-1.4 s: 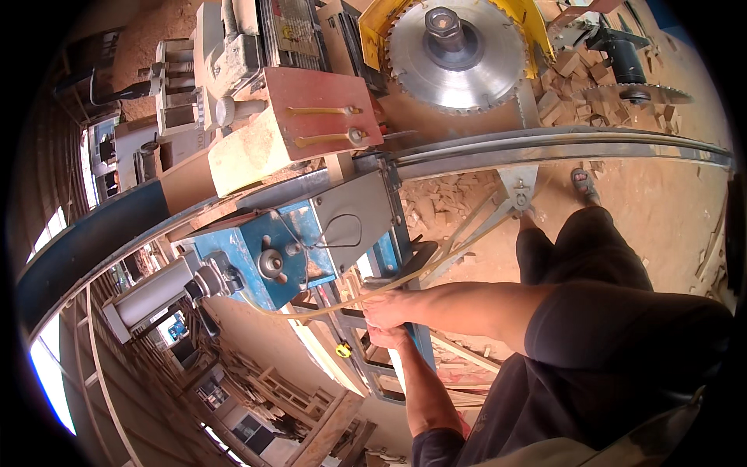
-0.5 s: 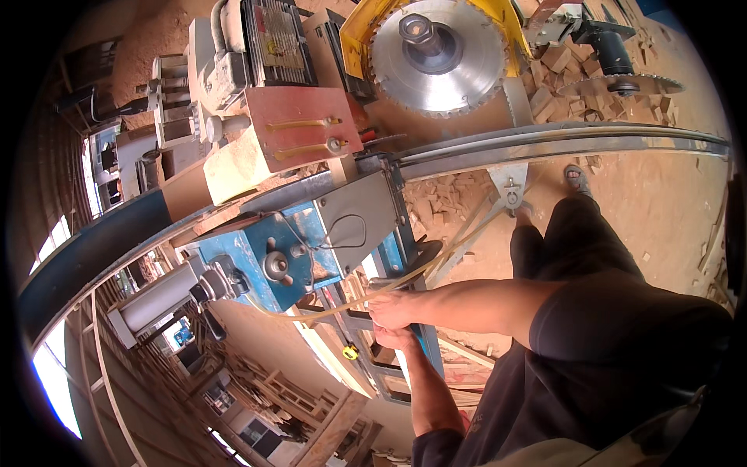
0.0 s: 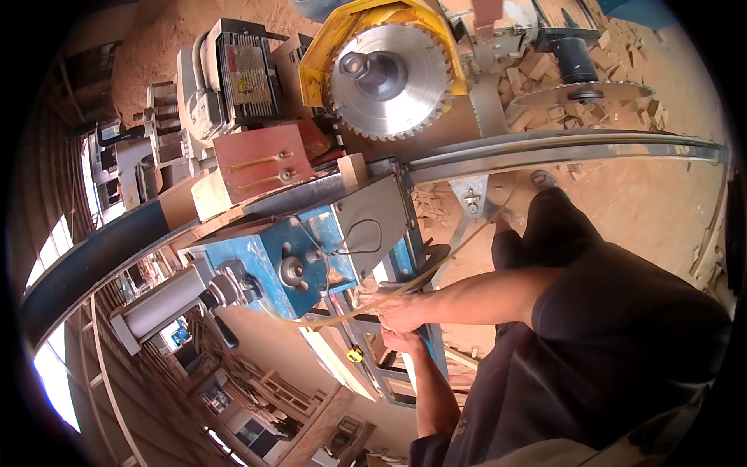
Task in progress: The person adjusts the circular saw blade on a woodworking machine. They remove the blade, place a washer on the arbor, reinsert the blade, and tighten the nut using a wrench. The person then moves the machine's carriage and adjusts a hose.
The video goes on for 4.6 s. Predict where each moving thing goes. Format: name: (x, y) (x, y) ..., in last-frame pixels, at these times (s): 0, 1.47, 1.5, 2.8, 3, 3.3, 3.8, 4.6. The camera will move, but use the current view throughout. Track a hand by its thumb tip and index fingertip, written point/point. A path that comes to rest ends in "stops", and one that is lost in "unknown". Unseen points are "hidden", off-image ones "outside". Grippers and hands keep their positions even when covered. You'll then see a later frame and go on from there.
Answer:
blue sliding saw carriage with clamp: (313, 257) (575, 201) (557, 200) (670, 238) (614, 305) (596, 300) (598, 188) (619, 192)
left hand: (394, 312)/(390, 312) (610, 319)/(603, 321) (613, 318)/(605, 319) (638, 314)/(628, 326) (629, 320)/(621, 330) (624, 322)/(618, 328) (635, 302)/(624, 305) (683, 307)/(674, 309)
right hand: (387, 322)/(383, 315) (658, 284)/(650, 288) (666, 268)/(658, 272) (659, 138)/(646, 121) (658, 143)/(642, 126) (681, 140)/(673, 135) (705, 179)/(696, 176) (712, 234)/(703, 232)

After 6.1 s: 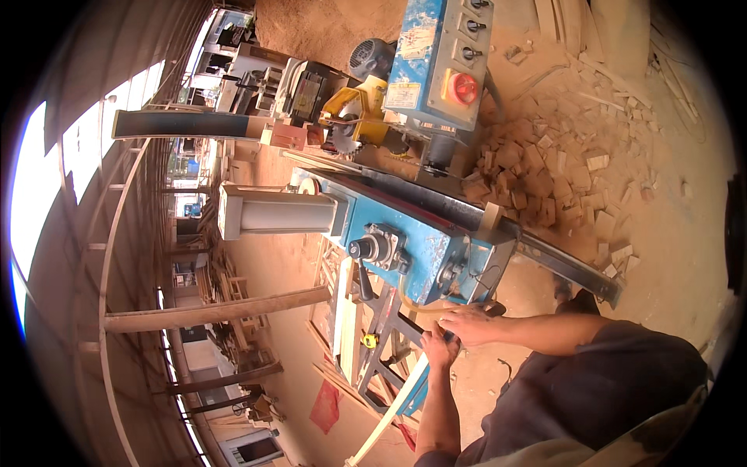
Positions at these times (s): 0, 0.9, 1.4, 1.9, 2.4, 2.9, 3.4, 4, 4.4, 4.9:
blue sliding saw carriage with clamp: (414, 271) (407, 278) (417, 283) (419, 300) (415, 285) (394, 250) (373, 236) (359, 235) (354, 246) (357, 249)
left hand: (457, 335)/(438, 325) (464, 331)/(438, 326) (465, 332)/(449, 330) (468, 349)/(465, 339) (460, 337)/(451, 325) (432, 306)/(409, 298) (398, 285)/(392, 283) (376, 274)/(381, 280) (381, 281)/(377, 282) (385, 291)/(379, 289)
right hand: (458, 333)/(447, 326) (448, 316)/(447, 313) (441, 309)/(439, 305) (432, 302)/(429, 299) (432, 302)/(428, 298) (434, 304)/(427, 303) (534, 235)/(534, 230) (520, 244)/(524, 228) stops

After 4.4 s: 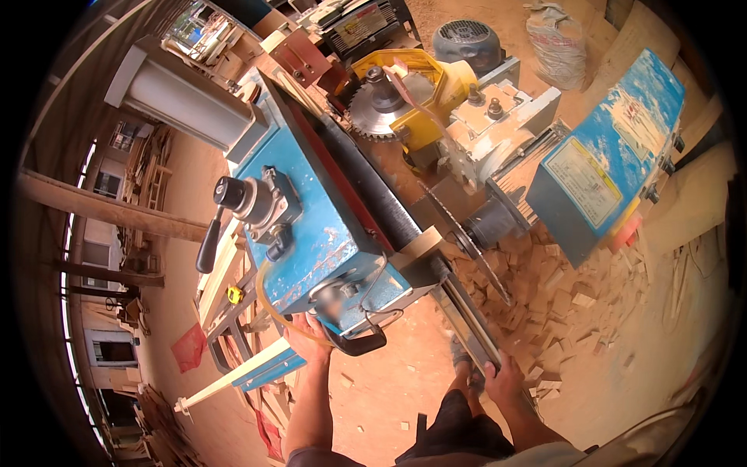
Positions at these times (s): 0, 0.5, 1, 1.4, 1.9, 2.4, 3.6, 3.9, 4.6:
blue sliding saw carriage with clamp: (298, 257) (300, 258) (309, 255) (318, 250) (322, 246) (319, 243) (350, 284) (336, 270) (336, 270)
left hand: (310, 317)/(304, 311) (308, 324)/(302, 316) (313, 320)/(307, 314) (317, 310)/(318, 313) (320, 308)/(322, 316) (322, 308)/(322, 316) (313, 310)/(300, 289) (358, 420)/(356, 415) outside
right hand: (489, 365)/(502, 350) (489, 367)/(502, 351) (492, 367)/(504, 352) (491, 365)/(503, 350) (493, 363)/(504, 350) (491, 361)/(504, 350) outside/(470, 460) outside outside

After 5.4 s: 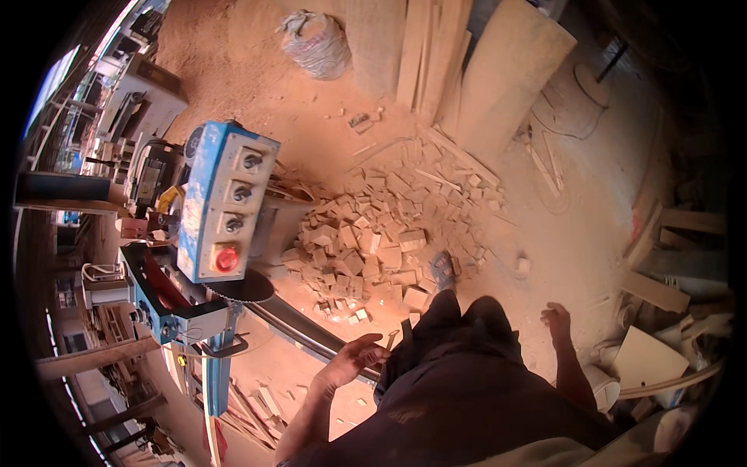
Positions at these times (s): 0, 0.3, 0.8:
left hand: (378, 354)/(384, 339) (395, 314)/(394, 292) (363, 96)/(353, 96)
right hand: (548, 311)/(546, 304) (520, 264)/(520, 261) (500, 149)/(505, 148)

